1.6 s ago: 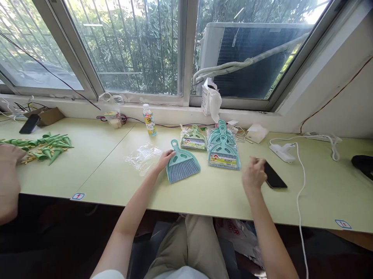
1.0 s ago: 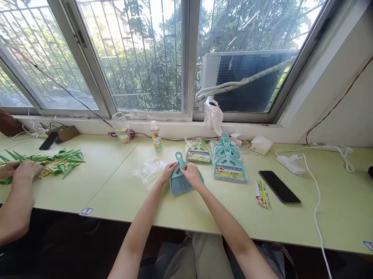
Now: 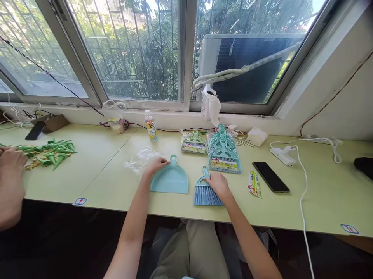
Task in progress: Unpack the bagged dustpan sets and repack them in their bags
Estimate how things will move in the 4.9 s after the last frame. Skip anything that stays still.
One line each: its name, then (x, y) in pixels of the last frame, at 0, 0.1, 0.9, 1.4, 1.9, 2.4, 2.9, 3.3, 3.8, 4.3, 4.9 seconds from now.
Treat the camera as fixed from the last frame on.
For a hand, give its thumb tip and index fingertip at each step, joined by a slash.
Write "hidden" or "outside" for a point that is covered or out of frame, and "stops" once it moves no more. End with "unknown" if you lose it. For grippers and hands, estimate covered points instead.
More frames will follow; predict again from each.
teal plastic dustpan: (170, 178) (171, 179) (172, 177) (196, 180) (196, 182) (194, 181) (194, 180) (190, 174) (189, 170) (188, 169) (183, 163)
small teal hand brush: (207, 189) (207, 189) (205, 183) (191, 179) (193, 181) (192, 180) (191, 179) (186, 172) (188, 167) (186, 166) (182, 160)
yellow printed label card: (255, 184) (255, 184) (255, 184) (255, 184) (255, 184) (255, 184) (255, 184) (255, 184) (255, 184) (256, 193) (186, 167)
left hand: (170, 162)/(167, 168) (169, 159)/(167, 166) (172, 162)/(164, 167) (173, 165)/(174, 156) (184, 167)/(188, 164) (183, 167)/(188, 164) (183, 168)/(188, 166) (182, 160)/(182, 153) (185, 166)/(186, 162) (184, 167)/(184, 160) (181, 162)/(179, 155)
right hand: (206, 178)/(210, 181) (207, 176)/(211, 180) (201, 172)/(206, 174) (189, 170)/(192, 169) (188, 173)/(192, 170) (188, 171)/(190, 170) (186, 172)/(189, 171) (186, 164)/(189, 164) (251, 171)/(249, 166) (253, 185)/(254, 182) (189, 161)/(191, 157)

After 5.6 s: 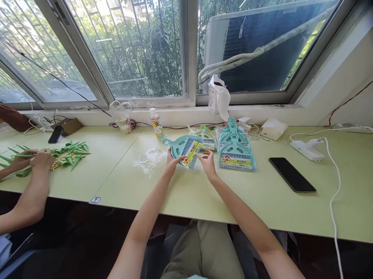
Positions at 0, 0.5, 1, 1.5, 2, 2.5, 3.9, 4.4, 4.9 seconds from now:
teal plastic dustpan: (186, 150) (190, 152) (191, 154) (187, 161) (183, 160) (189, 154) (191, 153) (191, 152) (194, 151)
small teal hand brush: (184, 149) (188, 150) (189, 152) (185, 160) (181, 159) (186, 152) (188, 150) (189, 150) (192, 149)
yellow printed label card: (191, 154) (197, 155) (197, 156) (193, 161) (188, 160) (195, 156) (195, 157) (197, 157) (200, 157)
clear plastic bag: (150, 161) (150, 161) (154, 160) (152, 161) (161, 160) (170, 149) (181, 149) (183, 148) (186, 148)
left hand: (185, 156)/(176, 146) (191, 159)/(179, 146) (155, 162)/(152, 157) (159, 162)/(161, 163) (167, 154)/(169, 154) (153, 153)/(145, 149) (186, 158)/(185, 153) (189, 160)/(183, 151) (193, 162)/(189, 155)
right hand: (199, 154)/(204, 149) (199, 156)/(201, 154) (199, 156)/(202, 155) (197, 161)/(198, 159) (192, 160)/(195, 157) (197, 157)/(199, 155) (197, 158)/(202, 155) (199, 157)/(204, 154) (202, 156)/(204, 153)

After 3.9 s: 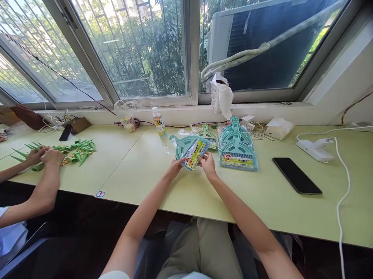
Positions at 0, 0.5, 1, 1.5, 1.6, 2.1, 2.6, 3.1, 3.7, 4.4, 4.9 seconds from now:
teal plastic dustpan: (191, 151) (192, 150) (194, 150) (196, 149) (197, 149) (198, 149) (195, 151) (200, 150) (200, 149) stops
small teal hand brush: (189, 149) (189, 148) (192, 147) (194, 147) (195, 147) (196, 147) (192, 149) (198, 147) (198, 147) (195, 146) (195, 146)
yellow printed label card: (195, 155) (197, 156) (200, 155) (201, 155) stops
clear plastic bag: (181, 147) (183, 147) (186, 146) (189, 147) (191, 147) (194, 147) (191, 149) (197, 149) stops
left hand: (186, 157)/(186, 152) (189, 159)/(184, 149) (193, 160)/(190, 154) (195, 162)/(180, 150) (196, 162)/(176, 150) (193, 160)/(184, 148) (197, 162)/(198, 158) (201, 165)/(202, 162) (195, 153)/(192, 152) (190, 154)/(188, 152) (190, 153)/(188, 151)
right hand: (197, 156)/(202, 154) (200, 156)/(204, 152) (202, 154)/(204, 151) (203, 155)/(205, 152) (203, 155)/(206, 153) (203, 155)/(206, 153) (200, 157)/(203, 155) (205, 156)/(208, 155) (208, 155)/(210, 153) (204, 153)/(206, 151) (205, 155)/(209, 153)

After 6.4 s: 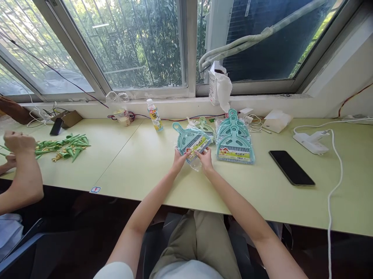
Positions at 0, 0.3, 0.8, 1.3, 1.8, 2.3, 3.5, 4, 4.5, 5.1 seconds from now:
teal plastic dustpan: (192, 143) (192, 142) (194, 143) (194, 142) (180, 144) (185, 148) (188, 143) (186, 144) (199, 133) (200, 129)
small teal hand brush: (190, 139) (189, 139) (192, 140) (192, 138) (179, 142) (184, 145) (188, 140) (186, 140) (199, 131) (200, 126)
yellow printed label card: (198, 147) (197, 147) (198, 148) (197, 146) (182, 149) (187, 155) (188, 151) (187, 151) (200, 141) (200, 135)
clear plastic bag: (193, 146) (192, 146) (194, 145) (194, 144) (180, 146) (185, 149) (188, 143) (186, 144) (199, 134) (200, 129)
right hand: (195, 150)/(204, 147) (194, 151)/(203, 147) (195, 151)/(205, 148) (196, 149)/(203, 146) (199, 149)/(196, 144) (197, 148)/(196, 149) (198, 150)/(202, 147) (197, 148)/(201, 146) (196, 151)/(195, 144) (196, 152)/(189, 147)

